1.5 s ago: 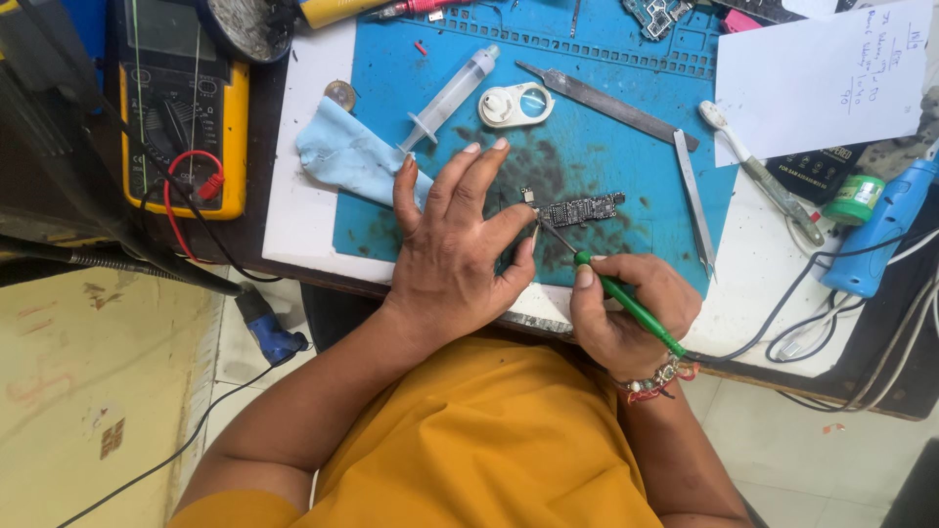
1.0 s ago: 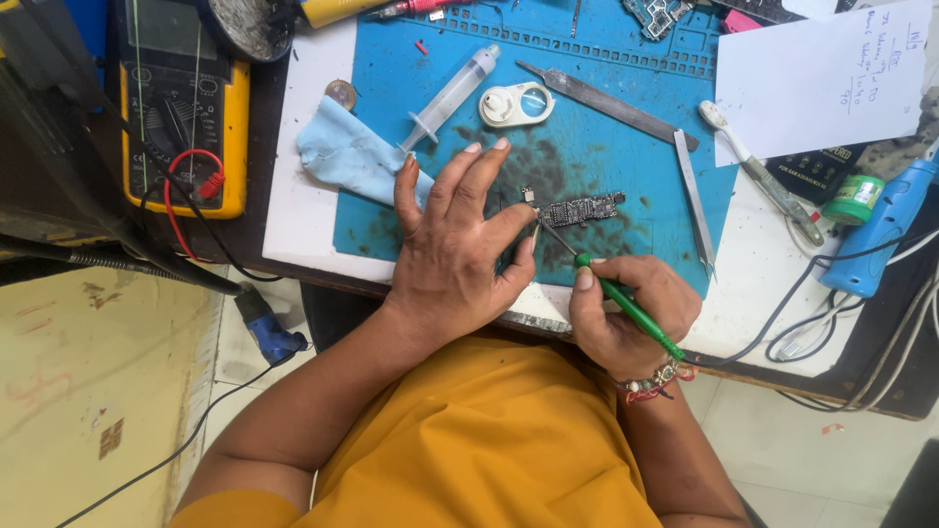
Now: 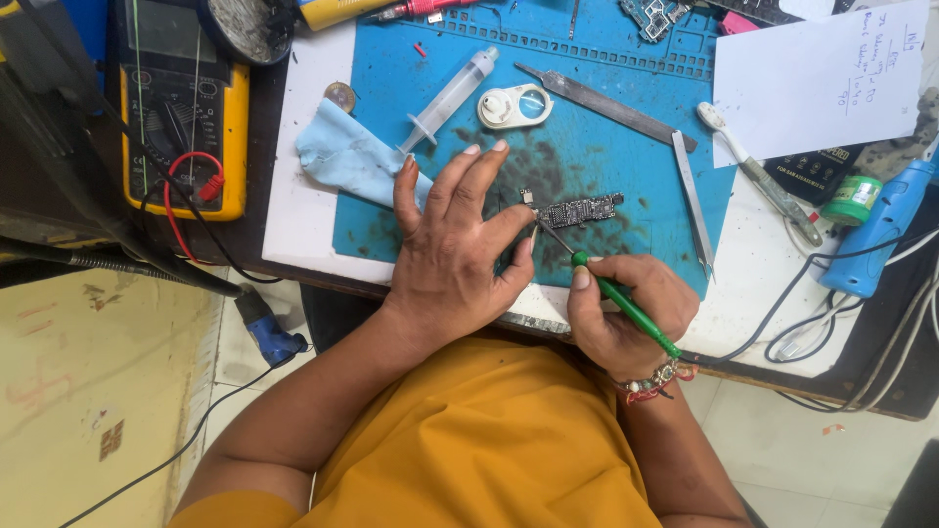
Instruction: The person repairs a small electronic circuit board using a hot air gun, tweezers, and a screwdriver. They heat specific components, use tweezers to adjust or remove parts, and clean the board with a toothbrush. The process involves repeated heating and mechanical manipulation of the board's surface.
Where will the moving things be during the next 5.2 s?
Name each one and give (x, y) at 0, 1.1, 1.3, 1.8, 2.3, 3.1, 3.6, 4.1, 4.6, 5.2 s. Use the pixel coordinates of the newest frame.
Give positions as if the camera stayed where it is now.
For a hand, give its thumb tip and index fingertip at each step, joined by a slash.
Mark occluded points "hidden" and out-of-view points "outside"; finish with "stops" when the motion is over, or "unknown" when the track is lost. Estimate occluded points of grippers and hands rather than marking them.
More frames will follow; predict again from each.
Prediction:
green soldering iron: (610, 289) (613, 291) (615, 295) (611, 289) (612, 290) (611, 293) (624, 297) (659, 266) (650, 285) (637, 287)
small circuit board: (578, 211) (578, 211) (579, 211) (578, 210) (579, 211) (578, 211) (575, 211) (529, 201) (531, 203) (523, 195)
left hand: (529, 245)/(523, 224) (528, 245)/(523, 221) (529, 244)/(523, 220) (529, 244)/(522, 223) (528, 245)/(523, 221) (528, 245)/(523, 221) (523, 249)/(531, 201) (529, 256)/(514, 237) (524, 271)/(522, 237) (533, 264)/(531, 221)
right hand: (587, 265)/(600, 265) (589, 267)/(601, 269) (590, 268)/(604, 271) (588, 264)/(600, 266) (587, 266)/(600, 266) (588, 266)/(599, 268) (602, 269)/(615, 269) (645, 251)/(656, 238) (633, 263)/(632, 262) (619, 264)/(623, 261)

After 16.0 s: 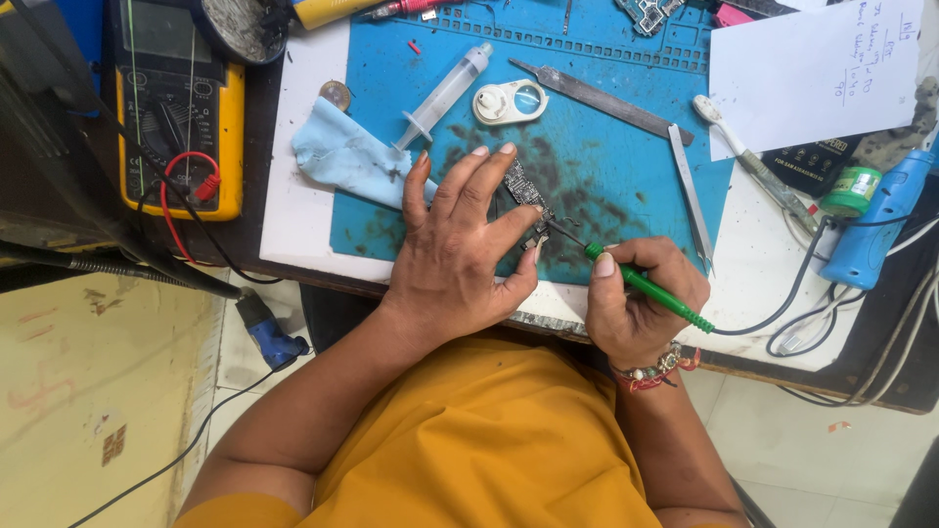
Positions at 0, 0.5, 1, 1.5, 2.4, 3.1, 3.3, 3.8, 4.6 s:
green soldering iron: (629, 276) (632, 275) (632, 275) (634, 275) (667, 252) hidden hidden hidden hidden
small circuit board: (522, 189) (523, 190) (523, 190) (525, 190) (523, 193) (522, 196) (523, 197) (528, 192) (543, 177)
white toothbrush: (756, 167) (756, 167) (756, 167) (756, 167) (756, 167) (756, 167) (756, 167) (756, 167) (750, 138)
left hand: (535, 256)/(531, 217) (535, 256)/(531, 217) (535, 257)/(531, 218) (534, 256)/(531, 217) (530, 258)/(528, 216) (526, 258)/(526, 217) (526, 256)/(526, 216) (533, 255)/(523, 213) (537, 256)/(535, 187)
right hand: (608, 249)/(615, 256) (610, 249)/(617, 255) (611, 248)/(617, 255) (613, 247)/(618, 254) (655, 228)/(657, 230) outside outside outside (752, 144)/(753, 141)

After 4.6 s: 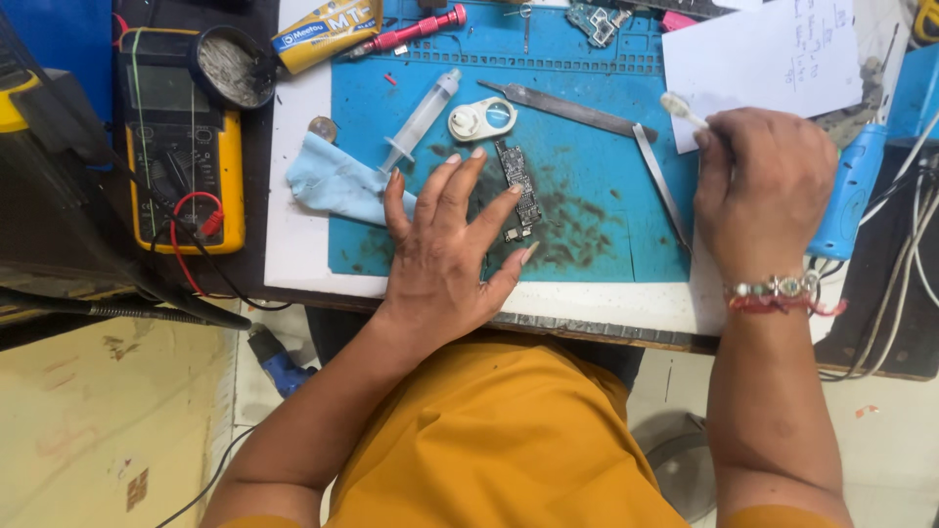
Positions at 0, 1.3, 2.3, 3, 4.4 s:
small circuit board: (519, 185) (511, 176) (499, 179) stops
white toothbrush: (707, 132) (615, 221) (592, 245) (588, 263) (626, 247)
right hand: (709, 137)/(709, 134) (595, 237)/(567, 222) (571, 249)/(549, 228) (565, 266)/(548, 239) (600, 248)/(584, 232)

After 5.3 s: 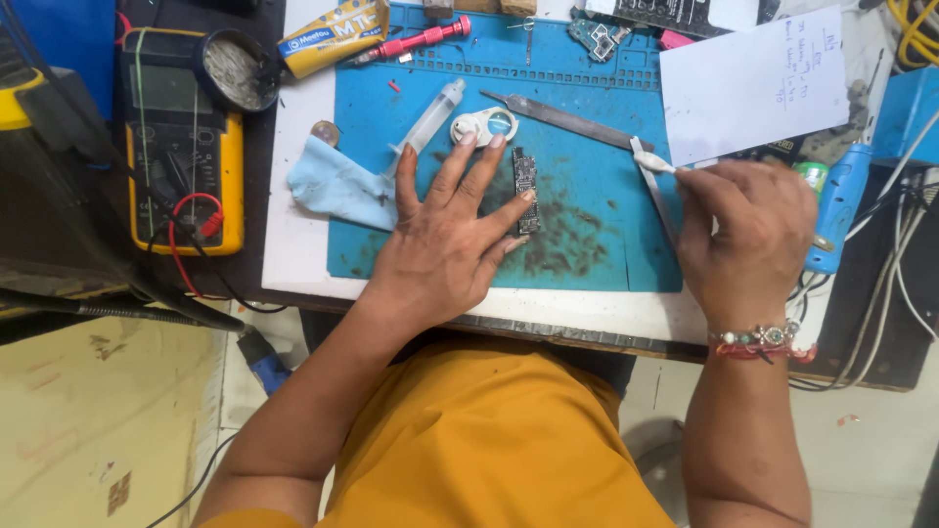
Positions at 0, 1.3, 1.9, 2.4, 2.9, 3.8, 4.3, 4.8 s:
metal tweezers: (659, 201) (596, 308) (593, 315) (504, 382) (470, 364) (651, 277) (606, 267) (596, 270)
black and yellow hot air gun: (50, 179) (50, 179) (50, 179) (124, 232) (444, 302) (383, 283) (394, 267) (396, 266)
left hand: (514, 243)/(529, 202) (524, 326)/(518, 318) (148, 257)/(90, 241) (194, 300)/(140, 290) (428, 480)/(412, 444) (423, 243)/(403, 260) (419, 225)/(415, 253) (411, 228)/(411, 256)
right hand: (692, 188)/(686, 184) (574, 315)/(583, 303) (571, 304)/(573, 287) (496, 368)/(493, 370) (441, 305)/(429, 289) (639, 276)/(646, 245) (584, 265)/(590, 246) (572, 266)/(581, 250)

